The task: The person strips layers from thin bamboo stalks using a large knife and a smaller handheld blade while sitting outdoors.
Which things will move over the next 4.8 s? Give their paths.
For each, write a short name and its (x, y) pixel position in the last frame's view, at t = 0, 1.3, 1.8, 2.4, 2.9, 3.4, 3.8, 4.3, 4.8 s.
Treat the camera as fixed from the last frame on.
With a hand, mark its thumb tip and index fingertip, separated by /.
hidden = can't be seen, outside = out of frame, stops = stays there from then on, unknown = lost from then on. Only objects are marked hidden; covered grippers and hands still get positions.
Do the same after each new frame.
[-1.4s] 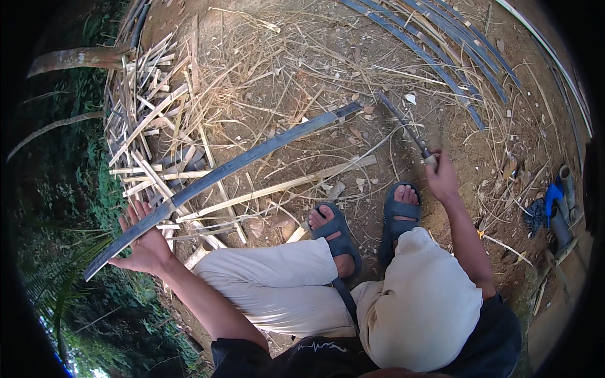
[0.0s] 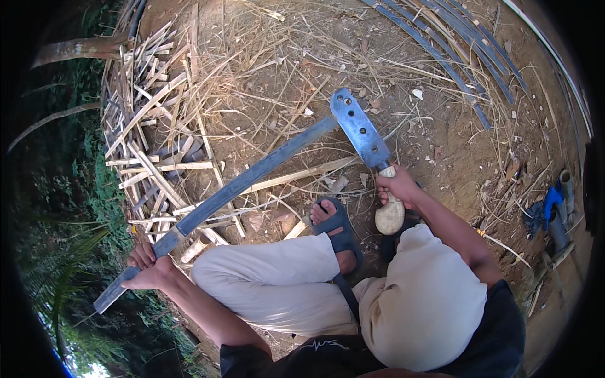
large knife with perforated blade: (370, 147) (369, 149) (372, 148) (355, 159) (363, 150) (347, 135) (288, 223) (332, 143) (370, 77)
dark bamboo strip: (225, 195) (232, 199) (231, 200) (230, 204) (224, 208) (220, 198) (261, 198) (267, 208) (267, 194)
left hand: (120, 282)/(134, 264) (132, 285)/(143, 266) (132, 283)/(143, 264) (131, 289)/(142, 271) (128, 288)/(140, 272) (127, 324)/(156, 304) (170, 366)/(203, 334) (182, 368)/(214, 335) (168, 356)/(204, 327)
right hand: (378, 178)/(381, 173) (375, 183)/(378, 179) (375, 186)/(378, 183) (368, 191)/(370, 187) (373, 189)/(373, 186) (382, 188)/(384, 163) (373, 218)/(360, 193) (388, 162)/(388, 145) (398, 106)/(403, 97)

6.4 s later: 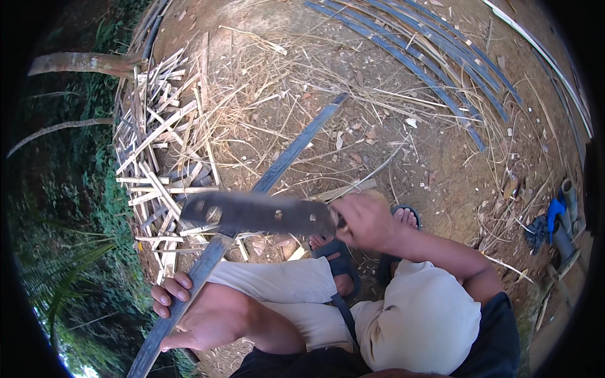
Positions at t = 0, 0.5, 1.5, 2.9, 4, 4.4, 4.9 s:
large knife with perforated blade: (284, 215) (327, 157) (355, 122) (389, 132) (316, 175) stops
dark bamboo strip: (257, 192) (254, 213) (250, 206) (151, 219) (396, 57) (441, 18) (477, 25)
left hand: (158, 348)/(171, 313) (174, 365)/(183, 325) (159, 350)/(176, 318) (110, 247)/(128, 228) (178, 180)/(191, 175) (186, 181)/(197, 179) (317, 201)/(303, 161)
right hand: (336, 230)/(336, 206) (361, 196)/(367, 180) (373, 150)/(378, 141) (404, 160)/(410, 147) (468, 149)/(476, 147) (482, 80)/(498, 64) (371, 195)/(364, 189)

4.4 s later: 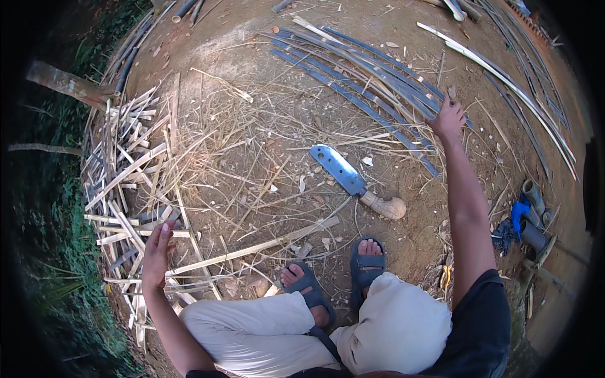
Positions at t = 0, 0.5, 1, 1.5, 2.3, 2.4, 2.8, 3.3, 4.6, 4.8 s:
dark bamboo strip: (392, 62) (418, 80) hidden hidden hidden hidden hidden hidden hidden hidden
bamboo slat with dark and pale sides: hidden hidden (154, 328) (159, 313) (152, 330) (151, 333) (155, 344) (135, 356) stops
bamboo strip with a knobby node: hidden hidden (228, 344) (228, 344) (228, 344) (228, 344) (228, 344) (235, 338) (128, 348) (76, 328)
left hand: (163, 226)/(172, 224) (289, 240)/(275, 206) unknown
right hand: (430, 114)/(445, 97) (334, 232)/(327, 228) (236, 256)/(235, 250) (298, 272)/(287, 255) (295, 277)/(284, 263) (292, 278)/(284, 262) (294, 281)/(280, 265) (319, 292)/(296, 264) (308, 261)/(295, 248) (270, 258)/(263, 227)

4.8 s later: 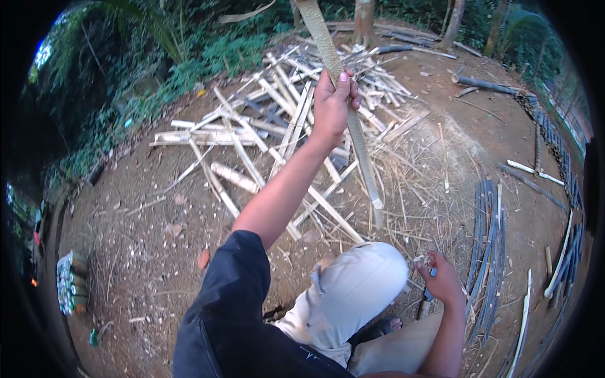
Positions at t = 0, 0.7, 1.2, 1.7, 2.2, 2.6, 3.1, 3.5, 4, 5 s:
large knife with perforated blade: (427, 293) (427, 293) (427, 293) (427, 293) (427, 293) (427, 293) (427, 293) (427, 293) (427, 293) (451, 283)
bamboo strip with a knobby node: (348, 109) (424, 121) (447, 170) (475, 160) (404, 125) (454, 137) (468, 139) (422, 130) (421, 170) (480, 190)
left hand: (345, 72)/(352, 74) (411, 91)/(399, 87) (354, 114)/(355, 113) (363, 106)/(359, 115) (382, 92)/(391, 106) (447, 126)/(448, 143) (467, 149)/(478, 162) outside outside/(376, 50) (439, 106)/(445, 137)
right hand: (421, 268)/(432, 254) (446, 235)/(446, 239) (463, 232)/(468, 240) (476, 227)/(480, 237) (454, 237)/(466, 236) (436, 232)/(449, 217) (428, 237)/(436, 232) (432, 239)/(439, 231) (454, 241)/(463, 229) (437, 302)/(441, 305)

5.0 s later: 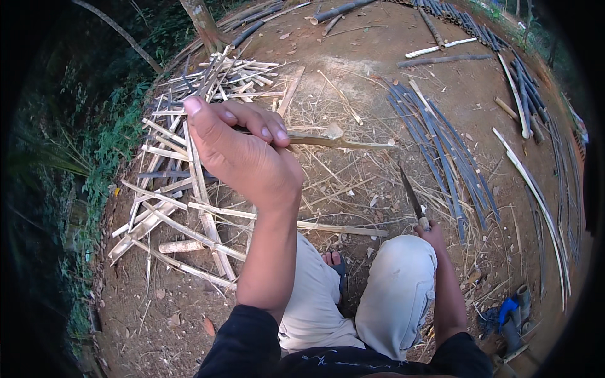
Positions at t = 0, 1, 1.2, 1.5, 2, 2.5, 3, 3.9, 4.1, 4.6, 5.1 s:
large knife with perforated blade: (415, 203) (385, 139) (366, 136) (460, 102) (371, 132) (403, 129) (383, 148) (395, 175) (365, 183) (317, 191) (335, 176)
bamboo strip with a knobby node: (317, 141) (307, 163) (304, 170) (326, 178) (336, 186) (340, 167) (363, 166) (388, 172) (360, 162) (333, 185) (307, 174)
left hand: (184, 109)/(231, 121) (263, 155)/(317, 142) (239, 176)/(309, 146) (263, 176)/(326, 145) (265, 183)/(325, 164) (247, 169)/(316, 159) (281, 194)/(331, 167) (278, 247)/(331, 192) (227, 232)/(292, 181) (196, 272)/(258, 231) (138, 223)/(186, 214)
right hand: (417, 227)/(424, 224) (399, 220)/(409, 215) (391, 211)/(403, 206) (408, 213)/(420, 205) (390, 202)/(401, 197) (403, 197)/(411, 202) (383, 204)/(388, 207) (399, 204)/(406, 202) (372, 222)/(382, 213) (354, 241)/(366, 227) (351, 221)/(364, 213)

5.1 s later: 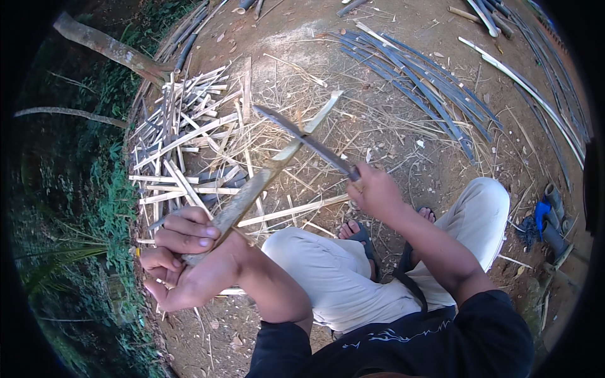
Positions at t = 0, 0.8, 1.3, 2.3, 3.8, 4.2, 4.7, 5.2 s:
large knife with perforated blade: (317, 148) (271, 127) (253, 203) (281, 243) (359, 171) (335, 201) (368, 159) (358, 161)
bamboo strip with a knobby node: (268, 174) (297, 141) (281, 166) (293, 212) (266, 259) (262, 273) (269, 272) (252, 267)
left hand: (143, 289)/(174, 264) (133, 293)/(187, 231) (140, 373)/(178, 329) (112, 356)/(157, 372) unknown
right hand: (350, 187)/(359, 174) (305, 179)/(313, 165) (327, 235)/(332, 215) (347, 255)/(348, 238) (367, 191)/(371, 186) (365, 193)/(367, 186) (374, 180)/(379, 175) (375, 175)/(379, 174)

